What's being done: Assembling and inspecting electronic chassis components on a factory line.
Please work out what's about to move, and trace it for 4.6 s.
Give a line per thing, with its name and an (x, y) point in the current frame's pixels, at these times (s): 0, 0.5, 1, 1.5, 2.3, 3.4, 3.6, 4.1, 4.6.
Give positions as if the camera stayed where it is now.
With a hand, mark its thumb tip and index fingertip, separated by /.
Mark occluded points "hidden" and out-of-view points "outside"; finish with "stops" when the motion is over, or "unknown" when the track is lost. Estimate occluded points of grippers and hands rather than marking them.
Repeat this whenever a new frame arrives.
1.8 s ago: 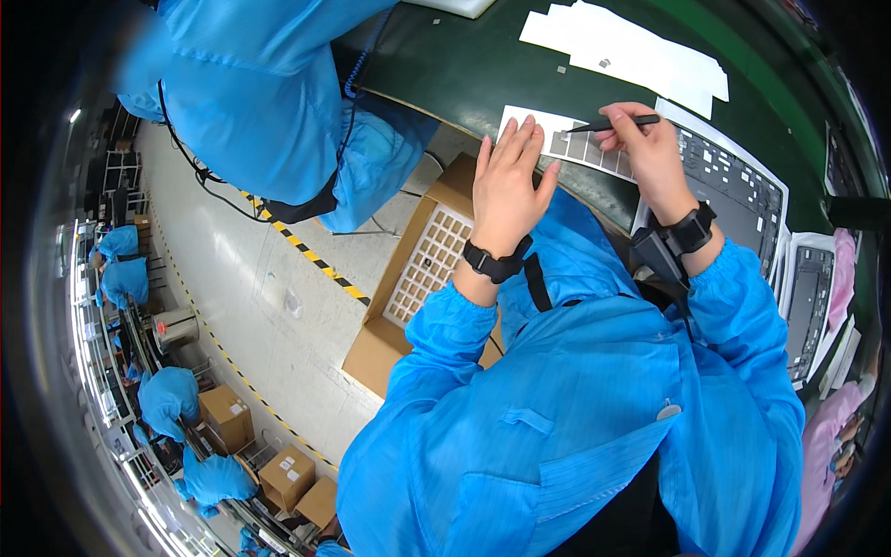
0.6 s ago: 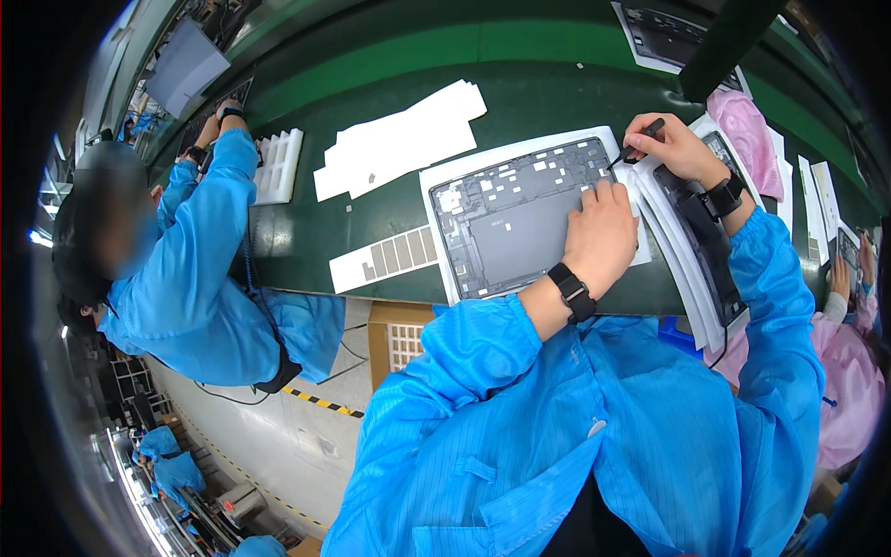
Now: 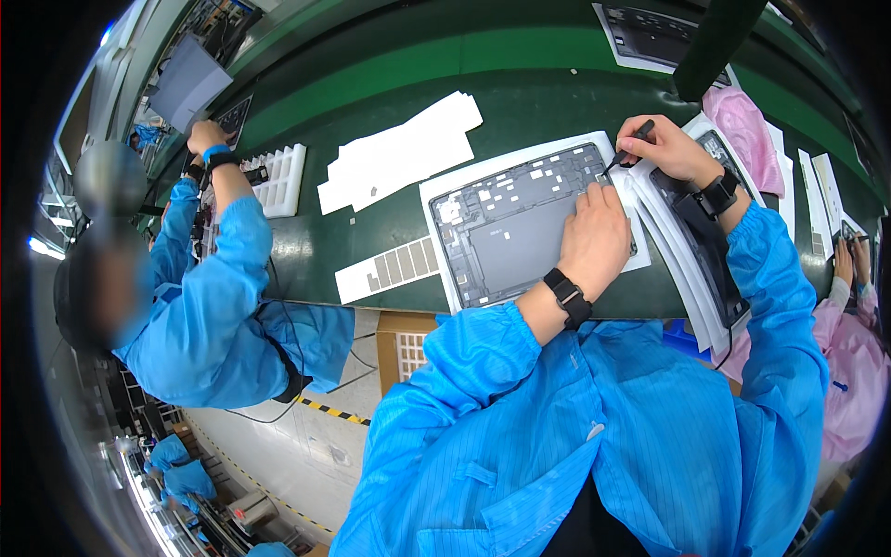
black tweezers: (629, 146) (641, 133) (621, 248) (614, 265) (637, 285) (638, 253) (623, 195) (647, 262) (704, 265)
gray tablet chassis with white foam sheet: (523, 224) (523, 224) (525, 227) (520, 211) (434, 52) (359, 63) stops
gray tablet chassis with white foam sheet: (657, 39) (657, 39) (657, 39) (657, 39) (657, 39) (535, 1) (529, 54) (553, 238) (538, 236)
left hand: (624, 225)/(607, 204) (628, 221)/(601, 185) (440, 261)/(430, 270) (428, 220)/(437, 225) (384, 47)/(379, 50) outside (395, 55)/(409, 51) (449, 233)/(444, 217) (450, 291)/(437, 268)
right hand: (621, 146)/(619, 148) (626, 129)/(627, 139) (626, 278)/(621, 257) (618, 293)/(611, 271) (631, 302)/(627, 279) (630, 257)/(615, 234) (651, 190)/(612, 169) (634, 266)/(636, 246) (691, 259)/(691, 242)

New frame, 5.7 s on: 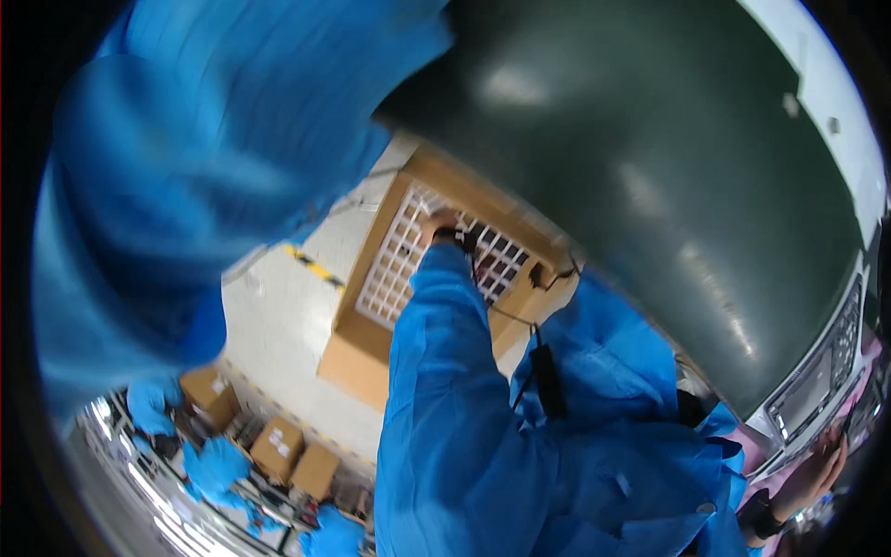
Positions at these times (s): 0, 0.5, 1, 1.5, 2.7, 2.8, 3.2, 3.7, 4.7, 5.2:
black tweezers: hidden (807, 442) (817, 451) (813, 385) (827, 385) (831, 388) (800, 371) (800, 380) (800, 356) (825, 421)
white strip of gray adhesive pads: hidden (488, 260) (783, 238) (798, 303) stops
left hand: (492, 216)/(475, 212) (502, 292)/(492, 272) (772, 232)/(778, 174) (738, 346)/(781, 290) (746, 356)/(785, 302) (752, 343)/(790, 294) (763, 368)/(780, 350) (761, 376)/(788, 353) (749, 344)/(775, 302) (753, 357)/(793, 328)
right hand: (836, 471)/(846, 449) (797, 462)/(806, 444) (823, 456)/(827, 435) (816, 381)/(808, 371) (835, 378)/(833, 355) (836, 381)/(834, 358) (807, 363)/(800, 343) (803, 370)/(796, 356) (802, 349)/(790, 336) (832, 414)/(829, 398)

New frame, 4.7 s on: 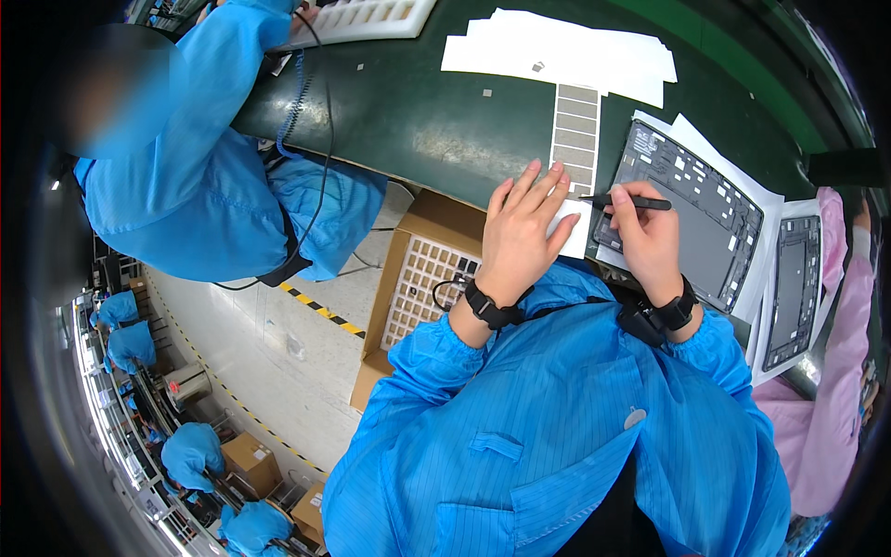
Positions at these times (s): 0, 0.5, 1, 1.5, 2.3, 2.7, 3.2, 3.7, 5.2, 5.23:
black tweezers: (626, 202) (746, 255) (752, 301) (751, 306) (721, 204) (613, 192) (612, 194) (781, 254) (768, 249) (768, 249)
left hand: (572, 216)/(568, 179) (556, 212)/(569, 178) (709, 307)/(729, 277) (702, 309)/(726, 277) (677, 309)/(674, 297) (552, 215)/(551, 174) (558, 213)/(557, 172) (602, 207)/(598, 183) (724, 267)/(739, 237) (724, 266)/(739, 237)
right hand: (615, 193)/(609, 196) (745, 243)/(735, 235) (753, 291)/(748, 283) (749, 294)/(748, 288) (720, 195)/(704, 193) (600, 184)/(596, 189) (600, 184)/(593, 180) (784, 246)/(777, 233) (766, 242)/(761, 243) (766, 242)/(761, 243)

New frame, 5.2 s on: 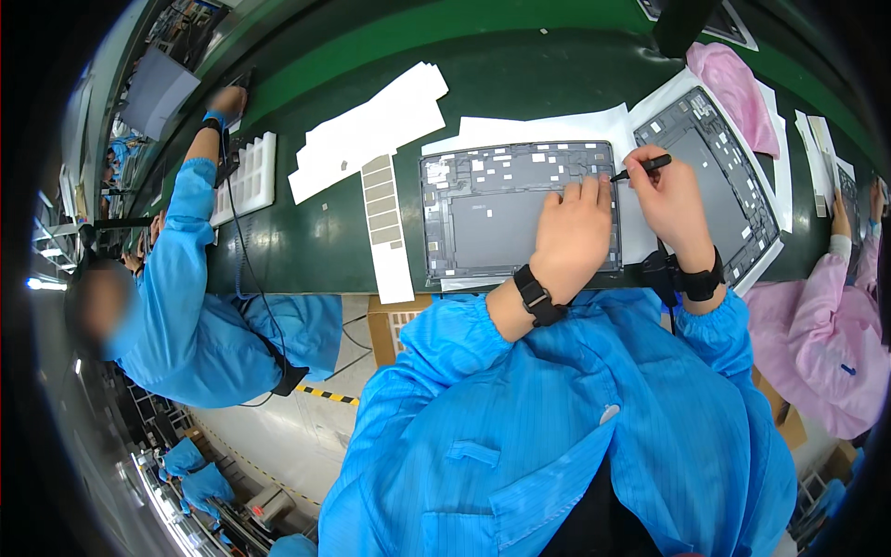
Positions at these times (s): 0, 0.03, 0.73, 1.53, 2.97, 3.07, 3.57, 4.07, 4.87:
black tweezers: (640, 168) (640, 168) (634, 227) (636, 239) (643, 245) (625, 234) (679, 229) (652, 227) (430, 221)
gray tablet chassis with white foam sheet: (519, 210) (519, 210) (522, 206) (464, 85) (344, 33) (344, 33) (344, 33) (344, 33) hidden
gray tablet chassis with white foam sheet: (704, 17) (704, 17) (704, 17) (704, 17) outside outside (497, 207) (506, 210) (506, 210)
left hand: (602, 219)/(602, 179) (602, 218)/(602, 179) (435, 208)/(419, 216) (333, 59)/(351, 61) outside outside (405, 211)/(402, 197) (417, 273)/(404, 247) (416, 271)/(390, 233)
right hand: (631, 165)/(631, 167) (629, 165)/(630, 168) (628, 239)/(625, 219) (629, 249)/(629, 232) (634, 255)/(631, 237) (629, 247)/(623, 229) (664, 219)/(677, 188) (643, 232)/(636, 211) (413, 221)/(422, 223)

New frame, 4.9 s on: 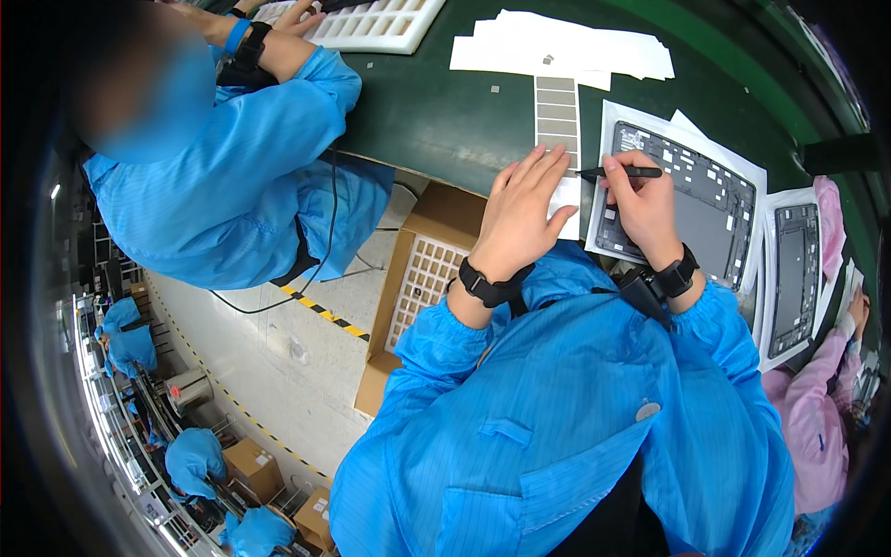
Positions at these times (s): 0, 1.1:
black tweezers: (620, 173) (653, 189)
right hand: (606, 162)/(604, 169) (647, 175)/(638, 176)

